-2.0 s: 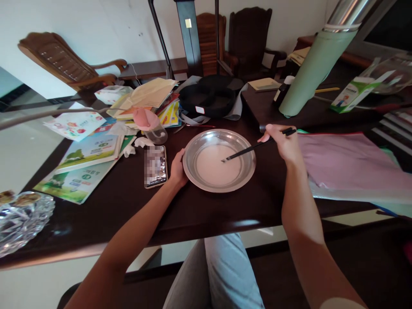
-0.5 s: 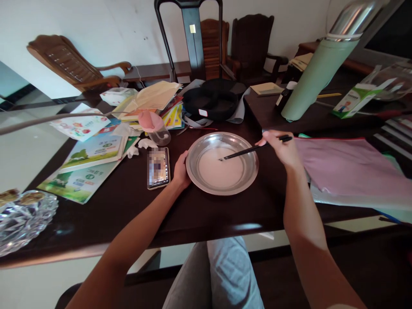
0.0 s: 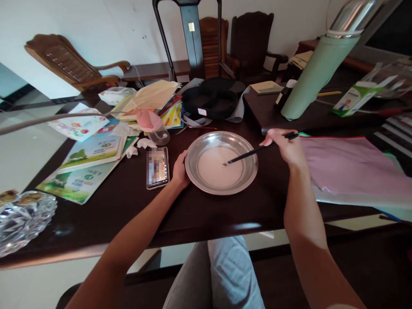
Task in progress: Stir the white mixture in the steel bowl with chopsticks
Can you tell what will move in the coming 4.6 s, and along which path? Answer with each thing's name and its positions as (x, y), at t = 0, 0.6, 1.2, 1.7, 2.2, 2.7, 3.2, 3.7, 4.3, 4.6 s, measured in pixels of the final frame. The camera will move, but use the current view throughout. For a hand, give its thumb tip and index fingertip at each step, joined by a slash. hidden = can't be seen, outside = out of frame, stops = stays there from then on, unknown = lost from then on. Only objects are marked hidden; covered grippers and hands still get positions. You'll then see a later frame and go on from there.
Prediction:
pair of black chopsticks: (261, 149) (258, 155) (242, 157) (240, 155) (240, 152) (243, 150) (250, 148) (256, 148) (260, 152) (252, 147)
right hand: (266, 131)/(263, 145) (262, 134)/(262, 150) (250, 143)/(249, 155) (250, 144)/(248, 154) (249, 141)/(247, 151) (250, 140)/(249, 150) (256, 138)/(254, 150) (261, 132)/(258, 147) (262, 133)/(260, 148) (258, 134)/(255, 146)

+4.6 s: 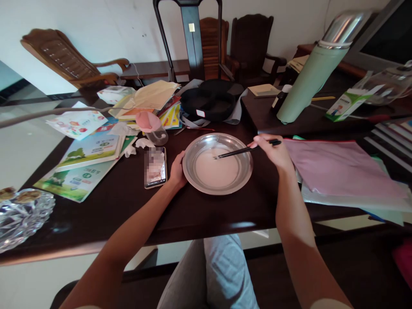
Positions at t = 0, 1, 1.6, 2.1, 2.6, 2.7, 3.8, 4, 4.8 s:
pair of black chopsticks: (247, 149) (253, 151) (249, 157) (244, 158) (240, 157) (240, 151) (254, 151) (240, 157) (251, 154)
right hand: (252, 137)/(250, 148) (258, 135)/(256, 148) (253, 141)/(252, 154) (249, 144)/(247, 156) (246, 145)/(245, 156) (247, 142)/(245, 152) (257, 135)/(255, 148) (245, 145)/(244, 156) (254, 138)/(253, 151)

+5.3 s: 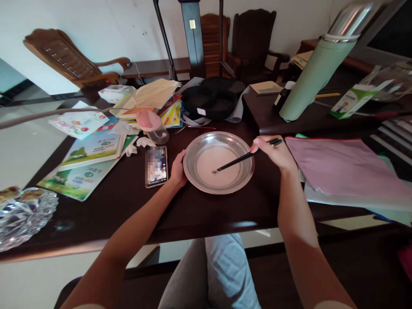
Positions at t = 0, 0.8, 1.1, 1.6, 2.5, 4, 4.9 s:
pair of black chopsticks: (247, 155) (255, 150) (241, 151) (248, 148) (248, 149) (255, 153) (254, 152)
right hand: (251, 140)/(251, 152) (259, 134)/(258, 148) (247, 141)/(246, 151) (253, 137)/(251, 147) (253, 137)/(251, 148) (257, 135)/(256, 149) (258, 135)/(257, 148)

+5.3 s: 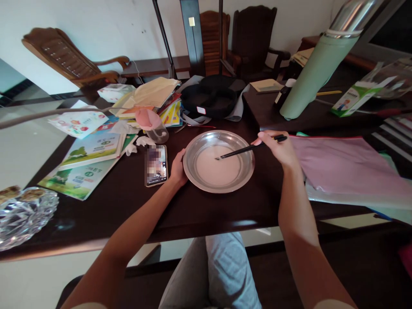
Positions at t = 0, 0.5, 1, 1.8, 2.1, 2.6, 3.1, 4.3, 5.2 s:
pair of black chopsticks: (251, 148) (255, 149) (257, 152) (252, 147) (241, 154) (243, 152) (248, 148) stops
right hand: (256, 134)/(254, 145) (259, 133)/(257, 146) (260, 134)/(259, 148) (257, 133)/(255, 145) (247, 141)/(245, 152) (248, 141)/(247, 150) (253, 136)/(251, 147) (250, 140)/(252, 156) (249, 143)/(255, 139)

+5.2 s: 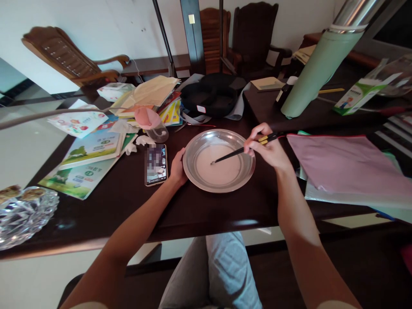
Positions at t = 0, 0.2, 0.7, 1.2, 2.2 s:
pair of black chopsticks: (245, 149) (251, 143) (257, 148) (254, 151) (239, 149)
right hand: (249, 142)/(255, 138) (261, 131)/(261, 136) (265, 127)/(263, 143) (261, 131)/(260, 141) (245, 140)/(242, 150)

